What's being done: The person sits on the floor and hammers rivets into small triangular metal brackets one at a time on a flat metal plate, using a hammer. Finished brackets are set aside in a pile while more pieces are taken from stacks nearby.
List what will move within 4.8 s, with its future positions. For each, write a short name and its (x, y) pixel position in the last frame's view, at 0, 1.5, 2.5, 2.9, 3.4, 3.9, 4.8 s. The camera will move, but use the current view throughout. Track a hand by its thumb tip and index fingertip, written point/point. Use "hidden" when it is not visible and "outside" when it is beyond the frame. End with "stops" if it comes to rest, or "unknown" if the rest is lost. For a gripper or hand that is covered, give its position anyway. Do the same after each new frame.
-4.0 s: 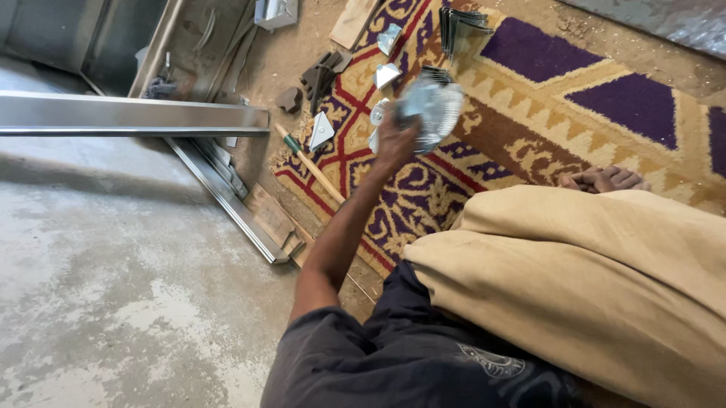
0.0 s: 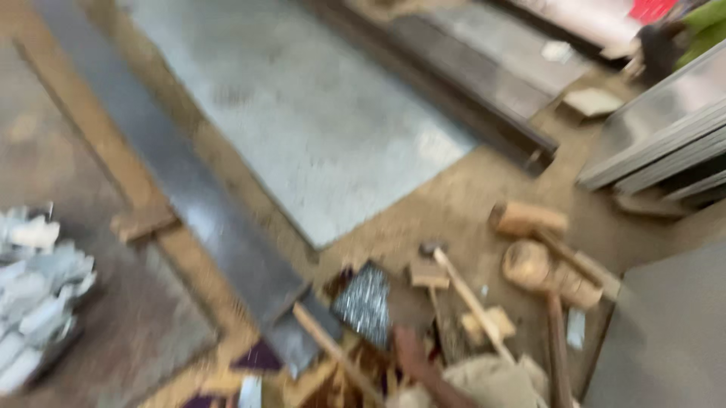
cross-peen hammer with wooden handle: (329, 346) (329, 346) (329, 346) (355, 333) (348, 348) (346, 344) (342, 348)
triangular metal bracket: hidden (266, 377) (286, 360) (294, 355) stops
left hand: (267, 401)/(240, 373) (258, 382)/(254, 377) (270, 363)/(273, 361) (277, 356)/(279, 354) (280, 356)/(281, 355) stops
right hand: (390, 338)/(386, 332) (371, 320)/(373, 317) (338, 350)/(352, 319) (362, 355)/(373, 375) (365, 369)/(376, 385) (365, 367)/(360, 343) (365, 371)/(376, 383)

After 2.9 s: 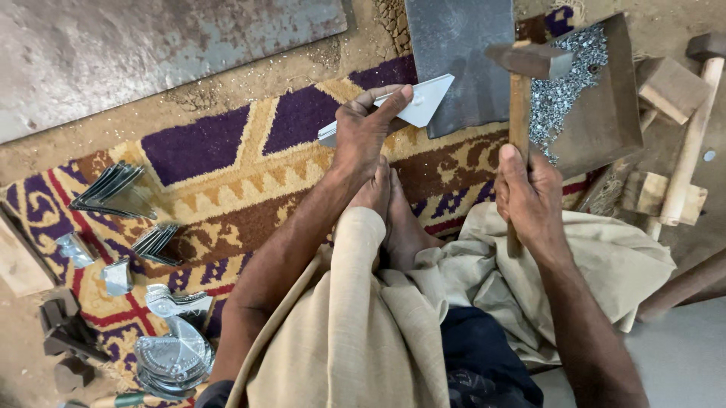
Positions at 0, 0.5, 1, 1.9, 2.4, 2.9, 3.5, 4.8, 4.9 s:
cross-peen hammer with wooden handle: (520, 122) (504, 138) (503, 131) (491, 132) (495, 108) (495, 108) (495, 108) (491, 127) (512, 138)
triangular metal bracket: (421, 101) (422, 102) (423, 101) (423, 99) (400, 95) (404, 115) (395, 100) (426, 95) (427, 96)
left hand: (404, 92)/(404, 89) (407, 94)/(405, 91) (408, 96)/(405, 92) (413, 93)/(411, 90) (388, 96)/(379, 87) (403, 92)/(398, 77) (385, 74)/(386, 71) (418, 70)/(413, 75) (417, 72)/(414, 76)
right hand: (508, 151)/(503, 177) (506, 172)/(501, 189) (507, 168)/(509, 134) (497, 169)/(495, 181) (533, 91)/(549, 83) (562, 115)/(562, 111) (462, 99)/(469, 93) (503, 171)/(500, 176) (511, 169)/(508, 152)

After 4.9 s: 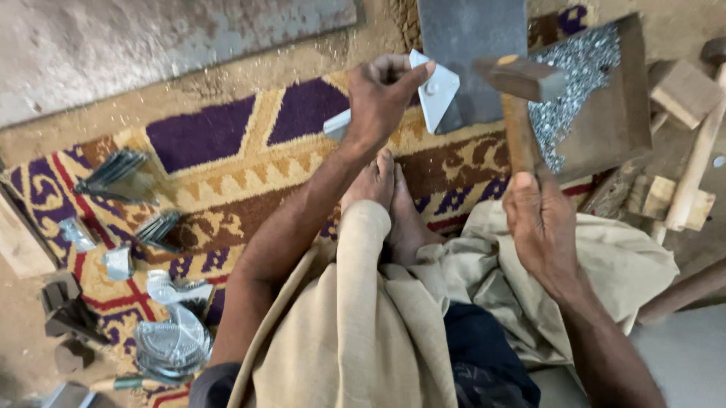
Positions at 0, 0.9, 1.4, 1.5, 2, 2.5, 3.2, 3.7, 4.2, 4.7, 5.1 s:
cross-peen hammer with wooden handle: (520, 136) (496, 127) (504, 109) (504, 109) (504, 109) (504, 109) (513, 132) (510, 137) (487, 137) (514, 139) (641, 152)
triangular metal bracket: (434, 91) (432, 83) (373, 78) (376, 81) (389, 69) (400, 59) (431, 58) (434, 57) (432, 55) (432, 59) (432, 49)
left hand: (425, 65)/(422, 70) (431, 55)/(426, 60) (370, 67)/(365, 63) (375, 72)/(376, 67) (381, 63)/(391, 57) (385, 61)/(382, 65) (417, 60)/(411, 62) (422, 60)/(415, 66) (421, 58)/(413, 58) (424, 60)/(418, 63) (424, 49)/(413, 57)
right hand: (516, 167)/(514, 150) (505, 162)/(503, 185) (543, 67)/(548, 66) (530, 70)/(538, 67) (566, 99)/(577, 101) (444, 102)/(458, 81) (515, 170)/(504, 192) (515, 172)/(506, 190) (497, 177)/(497, 194) (507, 164)/(517, 175) (582, 198)/(564, 186)

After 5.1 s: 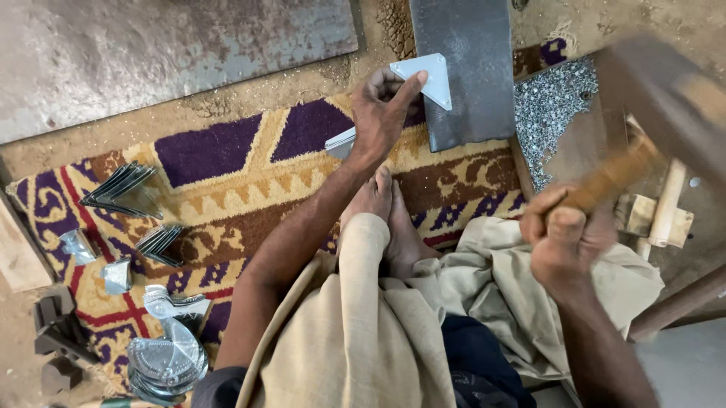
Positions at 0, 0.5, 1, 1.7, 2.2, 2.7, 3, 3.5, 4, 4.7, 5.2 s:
cross-peen hammer with wooden handle: (618, 170) (487, 134) (493, 136) (493, 136) (492, 135) (510, 154) (517, 165) (490, 152) (594, 174) (497, 131) (497, 131)
triangular metal bracket: (428, 77) (359, 92) (281, 146) stops
triangular metal bracket: hidden hidden (357, 145) (364, 153) (414, 124) (430, 124) (430, 126) (427, 126) (427, 121) (391, 116) (394, 120)
left hand: (420, 77)/(410, 84) (344, 90)/(343, 93) (348, 167)/(332, 132) (353, 160)/(354, 148) (400, 120)/(405, 115) (418, 118)/(416, 115) (419, 119)/(417, 118) (420, 119)/(419, 118) (416, 114)/(414, 114) (381, 113)/(372, 103) (390, 106)/(389, 100)
right hand: (568, 213)/(552, 203) (490, 159)/(474, 185) (531, 137)/(535, 137) (482, 123)/(520, 81) (477, 164)/(494, 164) (510, 182)/(499, 208) (513, 191)/(501, 203) (497, 189)/(490, 205) (556, 213)/(528, 205) (529, 107)/(529, 115) (545, 129)/(572, 114)

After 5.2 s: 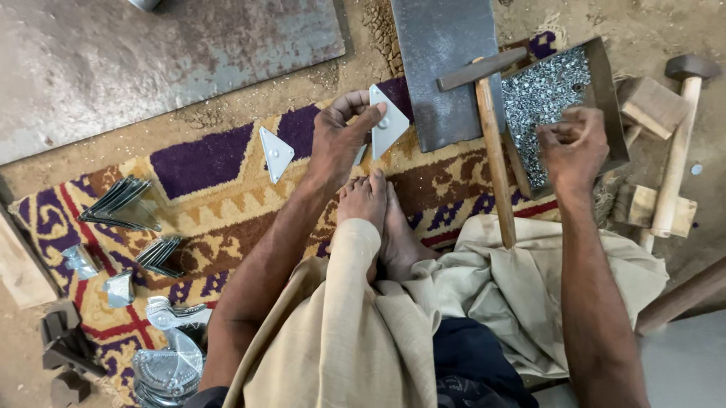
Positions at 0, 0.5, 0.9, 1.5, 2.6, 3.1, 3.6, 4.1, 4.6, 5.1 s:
cross-peen hammer with wooden handle: (491, 127) (491, 127) (492, 125) (504, 166) (499, 144) (486, 146) (488, 144) (488, 144) (488, 144) (485, 129)
triangular metal bracket: (386, 121) (395, 115) (414, 115) (417, 116) (418, 111) (417, 109) (376, 100) (355, 104) (369, 97) (399, 89)
left hand: (381, 108)/(380, 102) (385, 96)/(385, 92) (404, 97)/(405, 97) (405, 95)/(405, 97) (411, 89)/(409, 91) (411, 86)/(406, 95) (374, 70)/(368, 70) (364, 73)/(344, 65) (358, 80)/(355, 75) (387, 88)/(385, 87)
right hand: (540, 123)/(566, 106) (435, 108)/(477, 63) (481, 156)/(506, 149) (506, 191)/(498, 179) (481, 181)/(491, 189) (495, 184)/(489, 195) (380, 176)/(393, 180) (333, 182)/(339, 167) (475, 129)/(515, 80) (476, 154)/(514, 140)

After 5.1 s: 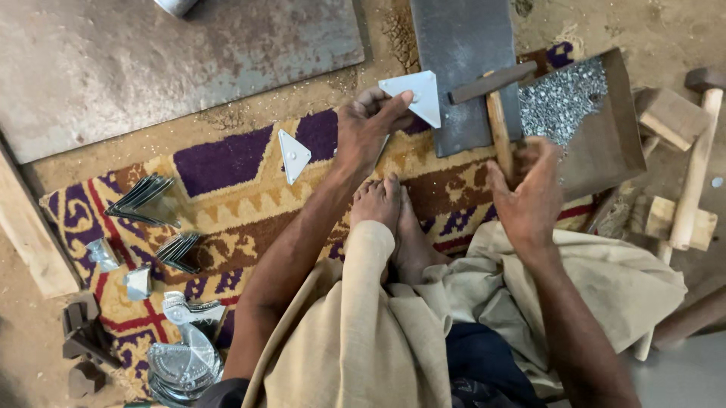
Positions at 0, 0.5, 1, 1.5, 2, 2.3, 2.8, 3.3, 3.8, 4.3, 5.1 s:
cross-peen hammer with wooden handle: (500, 136) (510, 160) (489, 153) (500, 168) (508, 150) (491, 151) (512, 148) (500, 148) (501, 136) (501, 142) (501, 142)
triangular metal bracket: (416, 95) (428, 92) (428, 91) (431, 91) (430, 92) (428, 91) (429, 91) (432, 88) (369, 98) (310, 150) (303, 158)
left hand: (404, 95)/(402, 93) (416, 92)/(414, 92) (419, 93)/(415, 91) (419, 95)/(414, 97) (419, 89)/(414, 91) (422, 91)/(416, 94) (421, 93)/(415, 98) (426, 90)/(419, 94) (356, 99)/(353, 104) (304, 141)/(297, 136) (368, 162)/(362, 146)
right hand: (490, 161)/(530, 148) (509, 190)/(505, 211) (502, 193)/(496, 205) (503, 192)/(504, 193) (511, 191)/(504, 201) (501, 188)/(500, 208) (503, 176)/(517, 182) (502, 187)/(502, 202) (507, 156)/(490, 179) (554, 159)/(557, 158) (571, 163)/(608, 145)

